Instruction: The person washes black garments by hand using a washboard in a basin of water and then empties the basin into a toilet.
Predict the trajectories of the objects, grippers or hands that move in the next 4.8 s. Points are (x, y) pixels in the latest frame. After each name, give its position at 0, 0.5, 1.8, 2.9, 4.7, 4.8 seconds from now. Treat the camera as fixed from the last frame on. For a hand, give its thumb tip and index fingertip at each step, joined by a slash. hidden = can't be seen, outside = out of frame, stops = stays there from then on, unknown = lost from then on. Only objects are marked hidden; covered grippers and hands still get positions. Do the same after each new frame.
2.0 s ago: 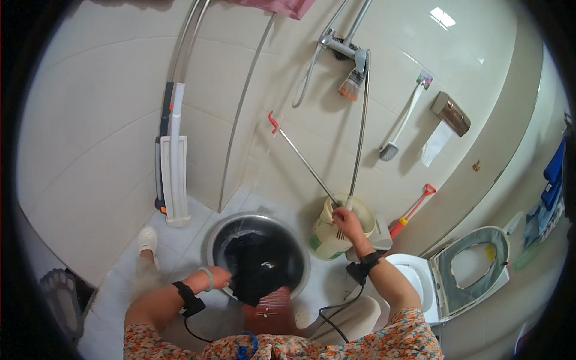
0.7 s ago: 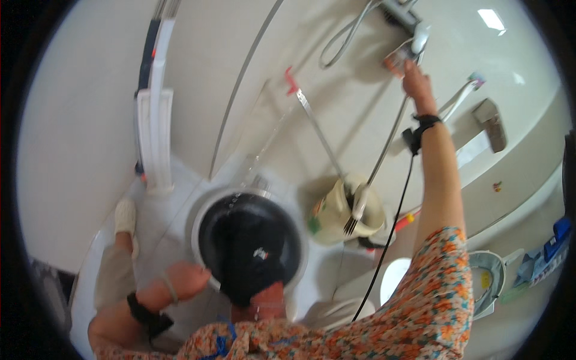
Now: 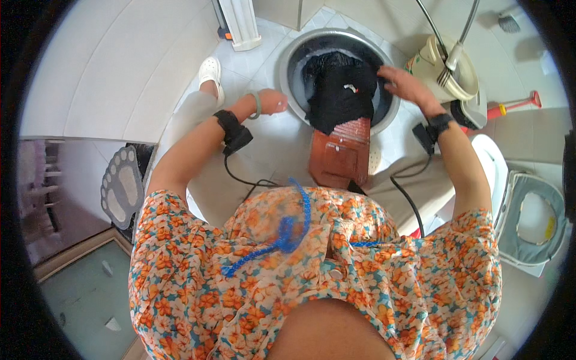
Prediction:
black garment: (340, 91) (341, 93) (327, 81) (319, 91) (349, 132) (356, 121)
reddish-brown washboard: (342, 144) (342, 144) (343, 132) (333, 136) (358, 133) (358, 133)
left hand: (283, 109)/(283, 107) (316, 131)/(318, 117) (293, 95)/(289, 88) (300, 116)/(299, 106) (354, 128)/(348, 124) (360, 98)/(351, 95)
right hand: (387, 87)/(378, 72) (349, 122)/(348, 107) (346, 106)/(341, 96) (345, 122)/(356, 112) (357, 127)/(361, 126) (365, 102)/(368, 100)

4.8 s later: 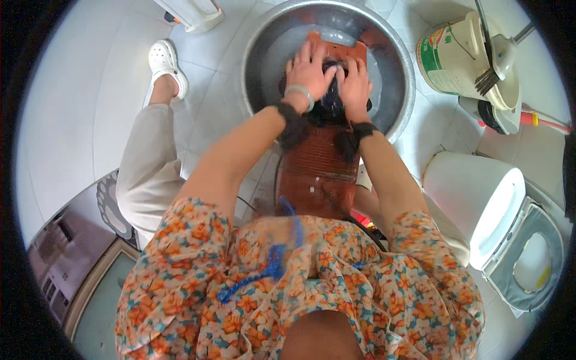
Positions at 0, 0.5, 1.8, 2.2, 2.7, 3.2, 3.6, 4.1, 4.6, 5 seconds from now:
black garment: (328, 93) (329, 110) (327, 93) (324, 93) (318, 116) (319, 113) (319, 96) (322, 70) (320, 98) (325, 94)
left hand: (332, 68)/(321, 62) (330, 90)/(324, 81) (324, 65)/(310, 58) (322, 71)/(314, 63) (319, 88)/(314, 84) (317, 118)/(313, 106) (319, 70)/(310, 67) (314, 41)/(300, 36) (321, 102)/(317, 90) (320, 82)/(320, 79)
right hand: (340, 70)/(345, 66) (334, 89)/(338, 83) (333, 68)/(340, 65) (327, 73)/(331, 72) (328, 91)/(328, 87) (325, 113)/(326, 108) (327, 72)/(330, 70) (329, 43)/(338, 40) (328, 95)/(328, 89) (331, 77)/(328, 77)

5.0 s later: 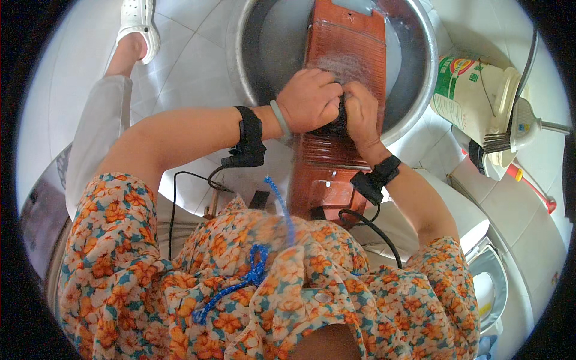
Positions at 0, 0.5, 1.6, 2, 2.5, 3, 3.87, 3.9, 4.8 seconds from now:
black garment: (335, 115) (340, 96) (284, 133) (312, 130) (340, 132) (386, 239) (401, 163) (400, 162) (399, 181)
left hand: (335, 101)/(334, 96) (343, 73)/(339, 71) (285, 134)/(286, 92) (258, 133)/(252, 103) (210, 94)/(202, 74) (291, 143)/(288, 53) outside outside (121, 7)/outside
right hand: (348, 96)/(343, 93) (367, 79)/(362, 69) (294, 150)/(304, 115) (343, 134)/(357, 122) (483, 170)/(485, 163) (507, 267)/(541, 224) (549, 211)/(554, 194) (547, 210)/(553, 194) (550, 238)/(554, 221)

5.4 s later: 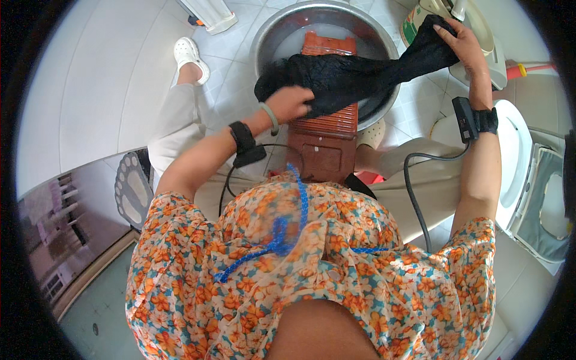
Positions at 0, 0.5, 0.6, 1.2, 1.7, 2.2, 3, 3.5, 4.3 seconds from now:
black garment: (347, 77) (333, 67) (328, 66) (279, 41) (269, 61) (276, 60) (266, 63) (279, 62) (277, 59)
left hand: (308, 109)/(311, 98) (317, 90)/(314, 54) (316, 89)/(312, 57) (270, 24)/(267, 5) (277, 90)/(279, 72) (284, 89)/(285, 82) (259, 37)/(254, 22) (282, 69)/(282, 54) (286, 77)/(285, 73)
right hand: (437, 27)/(438, 20) (419, 15)/(420, 6) (417, 15)/(417, 9) (426, 16)/(425, 16) (421, 21)/(415, 17) (410, 16)/(409, 17) (406, 24)/(403, 23) (414, 30)/(407, 24) (399, 29)/(391, 22)

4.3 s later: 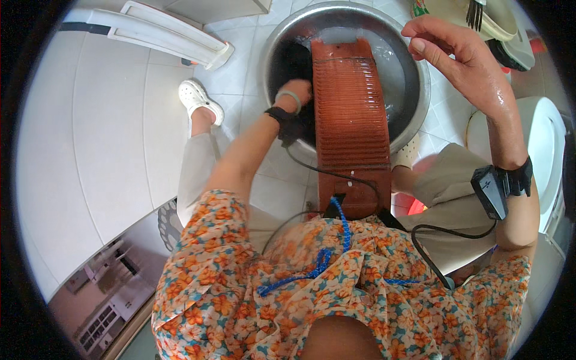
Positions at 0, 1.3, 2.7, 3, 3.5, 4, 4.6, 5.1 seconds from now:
black garment: (295, 75) (303, 73) (363, 118) (362, 103) (358, 114) (360, 132) (368, 129) (364, 130)
left hand: (310, 92)/(308, 87) (293, 43)/(276, 27) (356, 118)/(343, 93) (358, 85)/(351, 83) (360, 110)/(352, 100) (361, 132)/(357, 120) (363, 120)/(359, 108) (363, 134)/(358, 124)
right hand: (420, 48)/(408, 35) (435, 47)/(425, 35) (373, 130)/(363, 104) (363, 78)/(368, 73) (360, 101)/(363, 92) (367, 130)/(369, 120) (368, 116)/(370, 108) (371, 130)/(370, 122)

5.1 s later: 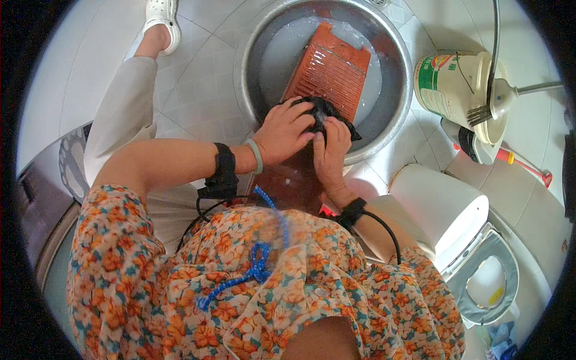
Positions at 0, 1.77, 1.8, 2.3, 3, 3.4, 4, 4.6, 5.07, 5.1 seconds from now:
black garment: (318, 119) (319, 126) (317, 121) (318, 129) (324, 118) (323, 118) (324, 129) (323, 133) (327, 106) (326, 111)
left hand: (317, 122)/(316, 111) (318, 118)/(319, 108) (322, 107)/(323, 97) (319, 114)/(317, 106) (325, 98)/(325, 92) (326, 103)/(324, 93) (326, 103)/(323, 96) (327, 112)/(321, 110) (330, 66)/(318, 68) (329, 76)/(319, 77)
right hand: (323, 122)/(326, 114) (326, 117)/(329, 113) (330, 107)/(332, 104) (329, 116)/(334, 109) (333, 98)/(336, 99) (334, 106)/(338, 98) (331, 107)/(334, 104) (333, 115)/(337, 110) (348, 74)/(355, 76) (345, 82)/(351, 82)

